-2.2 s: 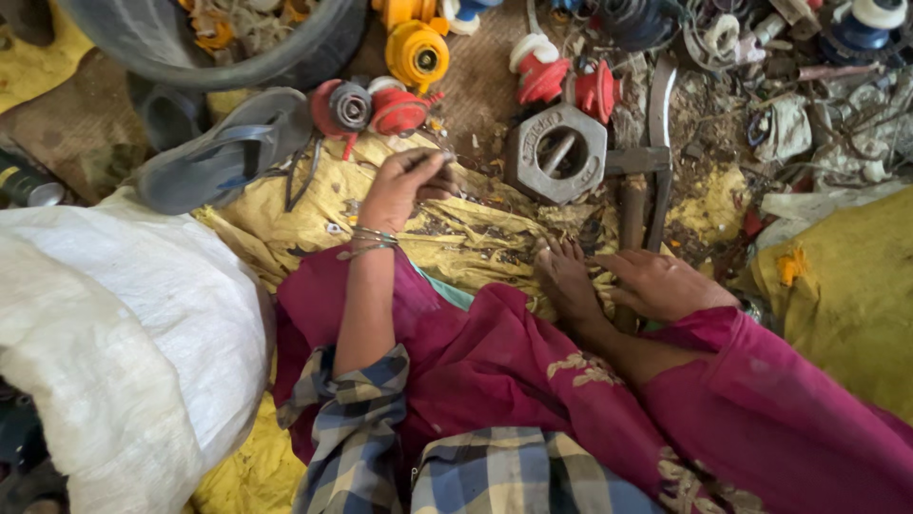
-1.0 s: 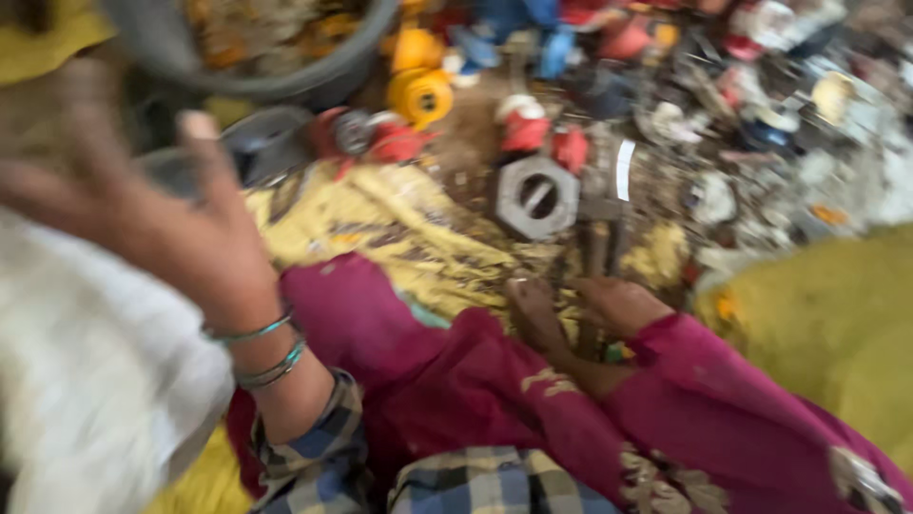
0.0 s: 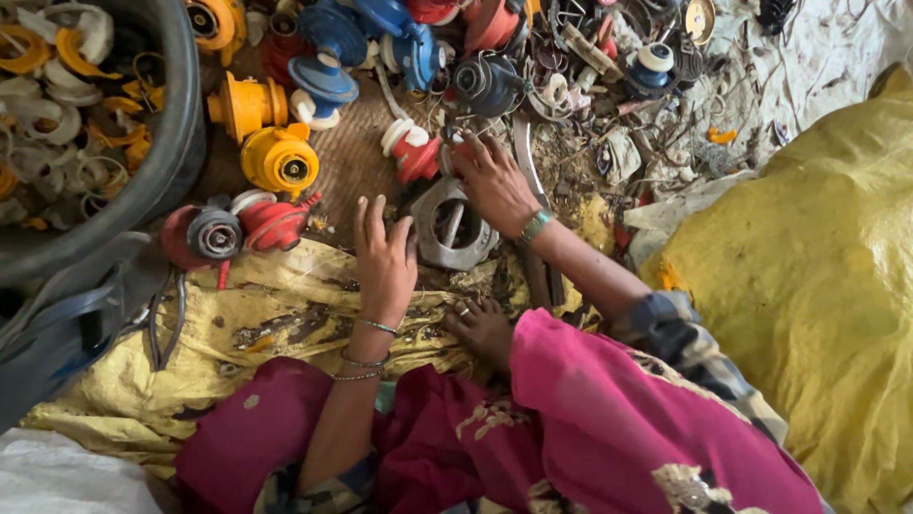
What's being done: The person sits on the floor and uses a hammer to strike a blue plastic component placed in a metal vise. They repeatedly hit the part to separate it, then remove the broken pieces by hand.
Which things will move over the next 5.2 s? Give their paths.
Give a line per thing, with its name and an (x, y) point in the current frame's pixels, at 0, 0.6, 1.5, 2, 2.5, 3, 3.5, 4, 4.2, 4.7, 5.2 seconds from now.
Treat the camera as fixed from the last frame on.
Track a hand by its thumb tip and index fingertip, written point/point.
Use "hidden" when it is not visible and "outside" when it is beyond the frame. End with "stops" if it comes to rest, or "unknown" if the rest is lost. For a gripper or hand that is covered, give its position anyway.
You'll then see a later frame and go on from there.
red gas regulator with white collar: (464, 147) (496, 164) (419, 254) (351, 175) (356, 144) stops
left hand: (409, 240)/(407, 218) (434, 239)/(425, 219) (385, 233)/(400, 218) (297, 218)/(325, 187) (315, 208)/(337, 166) (314, 207)/(343, 167) (309, 207)/(349, 172) (295, 211)/(337, 189) (293, 211)/(333, 192) (289, 212)/(327, 198) (288, 206)/(317, 193)
right hand: (464, 190)/(451, 150) (540, 158)/(524, 151) (471, 310)/(456, 297) (479, 313)/(463, 300) (476, 315)/(463, 298) (478, 315)/(462, 301) (477, 318)/(460, 302) (463, 317)/(450, 302) (462, 318)/(448, 302) (458, 316)/(446, 301) (539, 286)/(522, 262)

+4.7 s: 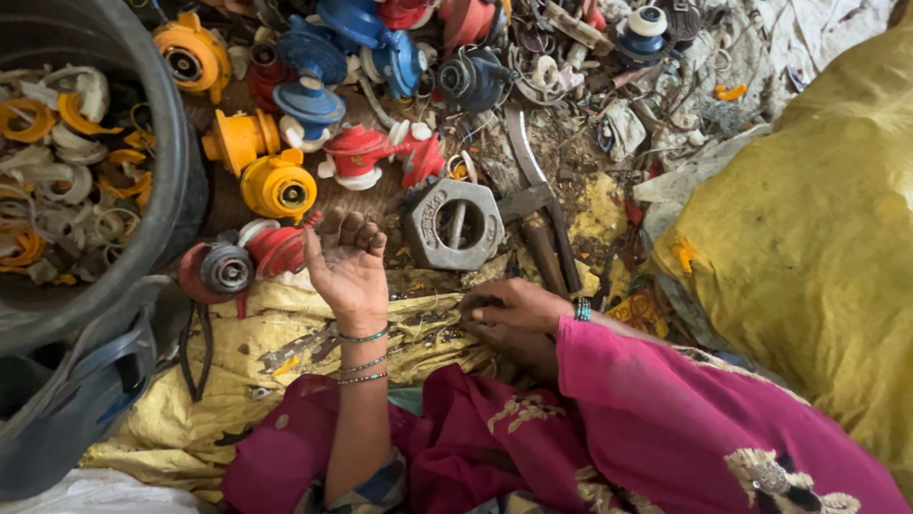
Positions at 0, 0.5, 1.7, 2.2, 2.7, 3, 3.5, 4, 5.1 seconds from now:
yellow gas regulator: hidden hidden hidden hidden hidden outside (616, 13) (572, 61) (480, 172)
left hand: (302, 232)/(336, 213) (301, 226)/(327, 209) (379, 233)/(382, 218) (364, 234)/(369, 218) (368, 229)/(371, 211) (378, 224)/(380, 207) (386, 229)/(387, 212) (384, 233)/(385, 214) (375, 241)/(378, 226)
right hand: (479, 315)/(467, 301) (558, 277)/(537, 254) (544, 157)/(532, 137) unknown

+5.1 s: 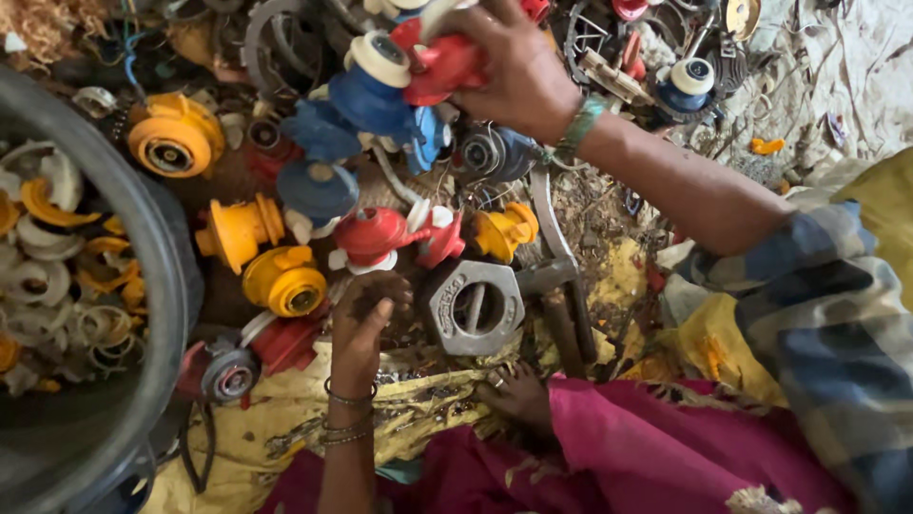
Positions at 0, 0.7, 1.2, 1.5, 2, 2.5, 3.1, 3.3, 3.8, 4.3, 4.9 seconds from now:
red gas regulator with white collar and nozzle: (444, 60) (377, 188) stops
blue gas regulator with white fittings: hidden hidden hidden hidden (511, 16) (468, 315) (416, 313) (422, 317) (424, 301) (429, 296) (434, 290)
hammer with wooden handle: (551, 298) (551, 298) (551, 298) (551, 298) (551, 298) (551, 298) (551, 298) (551, 298) (556, 269) (577, 267) (557, 280)
left hand: (390, 301)/(392, 279) (406, 306)/(408, 282) (394, 313)/(399, 288) (391, 310)/(395, 286) (413, 307)/(414, 279) (435, 324)/(419, 258) (405, 306)/(385, 286) (408, 314)/(389, 289) (376, 291)/(398, 279) (381, 289)/(396, 281) (389, 287)/(400, 281)
right hand: (456, 94)/(442, 25) (474, 216)/(454, 192) (496, 89)/(486, 88) (470, 372)/(449, 360) (502, 74)/(526, 3) (509, 348)/(495, 314) (561, 335)/(573, 292) (559, 336)/(575, 290) (569, 317)/(565, 296) (577, 321)/(603, 276) (565, 324)/(586, 279)

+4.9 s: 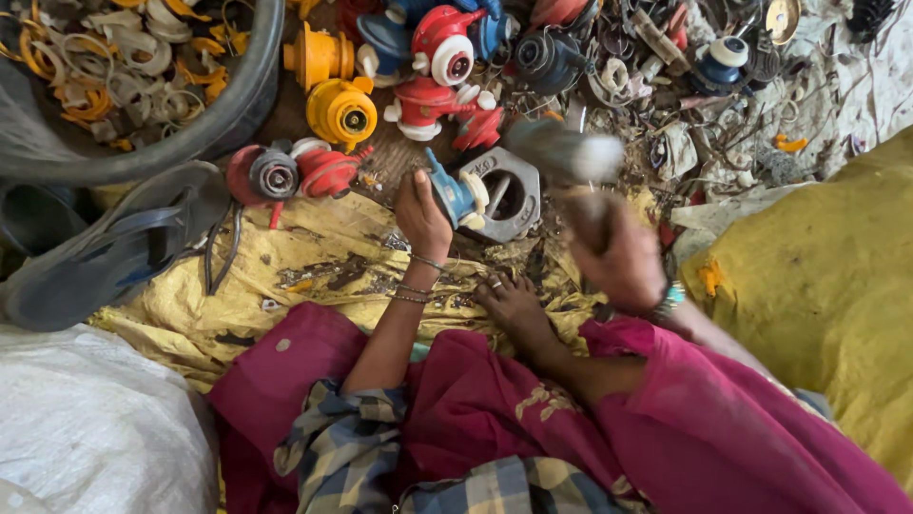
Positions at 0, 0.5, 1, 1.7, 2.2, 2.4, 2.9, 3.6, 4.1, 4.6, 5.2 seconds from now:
hammer with wooden handle: (573, 177) (551, 166) (522, 195) (549, 173) (514, 188) (616, 163) (544, 169) (614, 156) (531, 189) (546, 200) (532, 199)
right hand: (572, 237)/(600, 194) (564, 232)/(588, 203) (540, 253)/(562, 209) (564, 235)/(585, 211) (535, 247)/(555, 208) (579, 226)/(605, 202) (557, 238)/(579, 210) (586, 228)/(612, 199) (546, 248)/(565, 225) (546, 236)/(550, 211) (536, 242)/(554, 215)

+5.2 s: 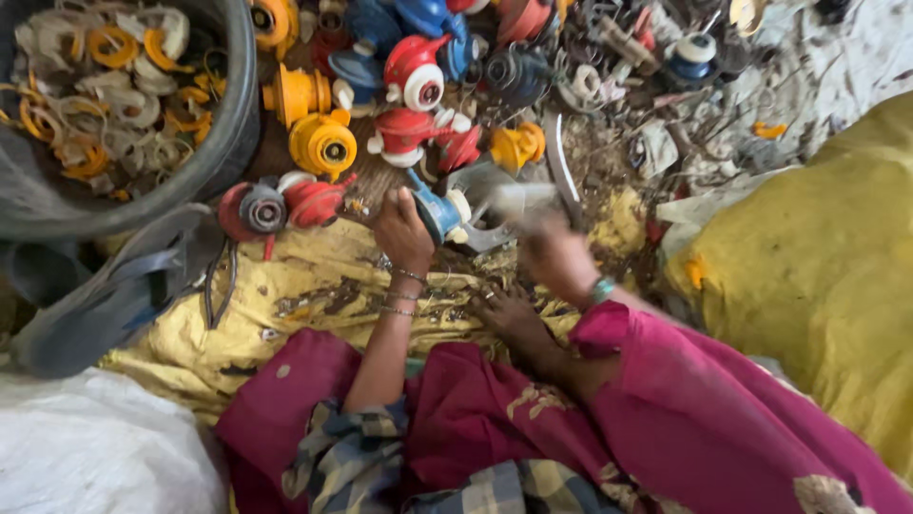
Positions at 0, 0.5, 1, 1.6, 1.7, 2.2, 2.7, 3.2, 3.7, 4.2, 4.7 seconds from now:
blue gas regulator with white fittings: (441, 211) (431, 203) (430, 197) (438, 213) (436, 211) (441, 209) (437, 210) (437, 211) (436, 212) (429, 208) (480, 248)
hammer with wooden handle: (521, 206) (515, 220) (516, 223) (516, 217) (521, 212) (510, 199) (497, 213) (505, 216) (515, 216) (573, 219) (561, 233)
left hand: (405, 186)/(408, 198) (395, 177)/(411, 181) (448, 213)/(430, 208) (426, 193)/(419, 195) (425, 194)/(415, 193) (416, 196)/(415, 189) (411, 197)/(414, 189) (408, 200)/(413, 197) (410, 199)/(412, 193) (396, 188)/(405, 187) (486, 228)/(480, 201)
right hand: (527, 248)/(542, 220) (531, 273)/(546, 246) (530, 274)/(544, 254) (533, 274)/(546, 248) (540, 268)/(552, 242) (528, 250)/(545, 225) (527, 250)/(537, 221) (528, 264)/(547, 234) (536, 264)/(547, 238) (569, 271)/(584, 244) (555, 282)/(578, 247)

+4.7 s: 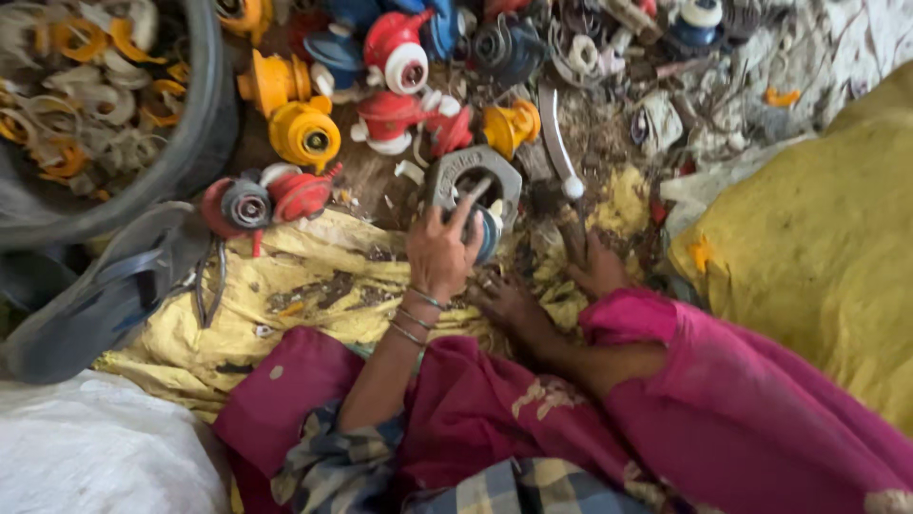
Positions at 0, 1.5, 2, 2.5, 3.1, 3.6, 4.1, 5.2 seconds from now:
blue gas regulator with white fittings: (479, 233) (445, 218) (477, 223) (457, 211) (467, 228) (472, 232) (477, 234) (478, 243)
left hand: (485, 211)/(478, 183) (419, 197)/(434, 179) (507, 224)/(490, 191) (439, 191)/(444, 181) (431, 198)/(454, 192) (439, 198)/(462, 193) (446, 202)/(470, 201) (449, 207)/(474, 212)
right hand: (560, 264)/(584, 227) (576, 253)/(595, 224) (572, 254)/(594, 229) (567, 240)/(576, 217) (492, 252)/(496, 205) (496, 257)/(502, 220) (498, 262)/(505, 230) (499, 266)/(503, 235)

